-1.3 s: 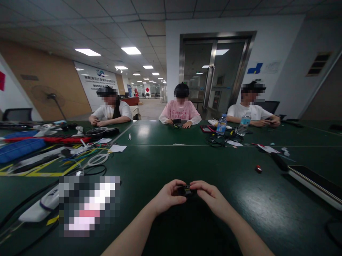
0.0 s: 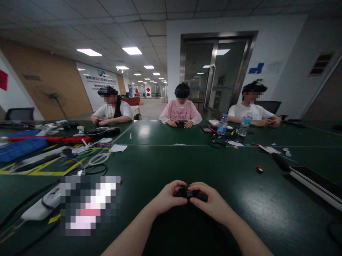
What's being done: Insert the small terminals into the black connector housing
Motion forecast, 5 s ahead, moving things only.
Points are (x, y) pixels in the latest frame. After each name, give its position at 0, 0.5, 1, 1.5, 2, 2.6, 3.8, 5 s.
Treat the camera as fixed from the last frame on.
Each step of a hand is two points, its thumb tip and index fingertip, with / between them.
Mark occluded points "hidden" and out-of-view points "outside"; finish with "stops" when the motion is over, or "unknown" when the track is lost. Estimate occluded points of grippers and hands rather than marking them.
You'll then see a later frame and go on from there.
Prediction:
small teal terminal: hidden hidden hidden hidden hidden hidden (196, 185) (211, 175)
right hand: (192, 200)/(187, 191) (192, 200)/(187, 193) (192, 202)/(187, 194) (193, 201)/(187, 193) (192, 202)/(188, 195) (193, 202)/(188, 196) (197, 188)/(195, 182) (213, 175)/(211, 170)

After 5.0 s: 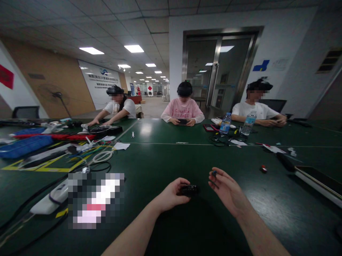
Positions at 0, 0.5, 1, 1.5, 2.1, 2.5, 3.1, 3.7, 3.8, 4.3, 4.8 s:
small teal terminal: (214, 174) (211, 174) (201, 179) hidden hidden hidden hidden hidden hidden hidden hidden
left hand: (190, 204)/(191, 185) (191, 204)/(191, 186) (191, 204)/(191, 186) (190, 204)/(191, 186) (191, 201)/(190, 186) (192, 200)/(191, 185) (192, 201)/(190, 185) (185, 202)/(187, 187) (185, 203)/(187, 189) stops
right hand: (216, 174)/(213, 169) (214, 176)/(211, 170) (202, 184)/(200, 176) (194, 199)/(189, 193) (195, 200)/(190, 189) (196, 199)/(192, 194) (196, 199)/(190, 190) (194, 201)/(190, 185) (194, 204)/(190, 187) (191, 203)/(187, 191) (191, 203)/(186, 196)

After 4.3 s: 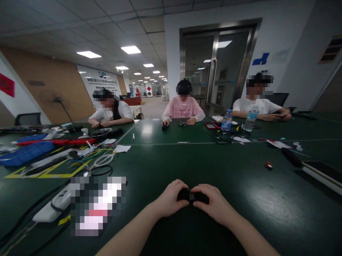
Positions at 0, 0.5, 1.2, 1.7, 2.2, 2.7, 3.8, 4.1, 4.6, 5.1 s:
small teal terminal: hidden hidden hidden hidden hidden hidden (212, 174) (212, 173) (211, 174) (197, 185)
right hand: (196, 205)/(191, 192) (195, 205)/(190, 197) (196, 203)/(191, 196) (196, 201)/(191, 196) (196, 201)/(191, 195) (198, 196)/(194, 189) (214, 176)/(212, 170) (215, 175)/(213, 170) (213, 176)/(212, 170) (199, 189)/(196, 181)

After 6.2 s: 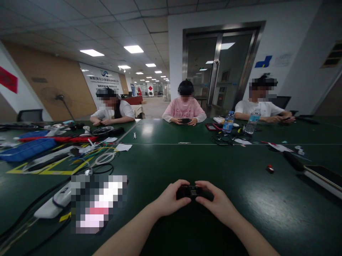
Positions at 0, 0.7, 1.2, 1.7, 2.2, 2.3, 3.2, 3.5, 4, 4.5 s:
right hand: (198, 198)/(194, 184) (197, 199)/(191, 194) (198, 200)/(193, 187) (198, 200)/(192, 191) (198, 199)/(193, 188) (198, 199)/(193, 188) (198, 200)/(193, 188) (198, 200)/(193, 188) (197, 200)/(192, 189) (196, 203)/(190, 195)

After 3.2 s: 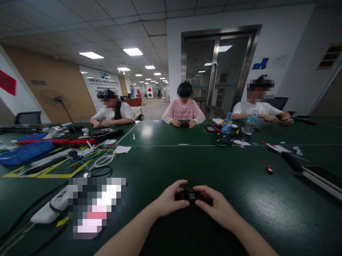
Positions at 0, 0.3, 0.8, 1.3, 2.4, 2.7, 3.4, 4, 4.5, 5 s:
small teal terminal: hidden hidden hidden hidden hidden hidden (204, 183) (209, 179) (214, 177) (213, 177)
left hand: (188, 206)/(188, 183) (188, 206)/(190, 190) (189, 206)/(189, 190) (189, 209)/(191, 192) (188, 207)/(191, 192) (188, 206)/(190, 191) stops
right hand: (197, 202)/(192, 189) (197, 202)/(192, 190) (196, 202)/(191, 191) (195, 205)/(189, 198) (196, 204)/(190, 198) (197, 198)/(193, 192) (204, 185)/(202, 179) (212, 180)/(209, 173) (216, 177)/(214, 172) (215, 177)/(213, 172)

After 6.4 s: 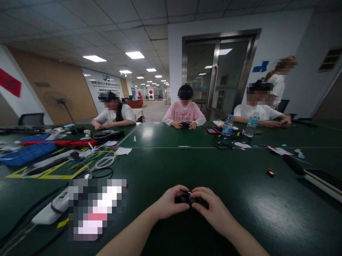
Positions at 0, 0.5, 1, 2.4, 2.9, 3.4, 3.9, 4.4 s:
left hand: (189, 210)/(190, 194) (189, 211)/(191, 194) (189, 211)/(191, 195) (186, 204)/(190, 188) (187, 203)/(190, 195) (188, 207)/(191, 188) (190, 209)/(192, 193) (190, 211)/(192, 194)
right hand: (194, 205)/(189, 199) (196, 205)/(190, 200) (196, 207)/(190, 201) (198, 203)/(193, 192) (198, 203)/(192, 192) (198, 203)/(193, 191) (198, 205)/(192, 194) (197, 207)/(190, 201)

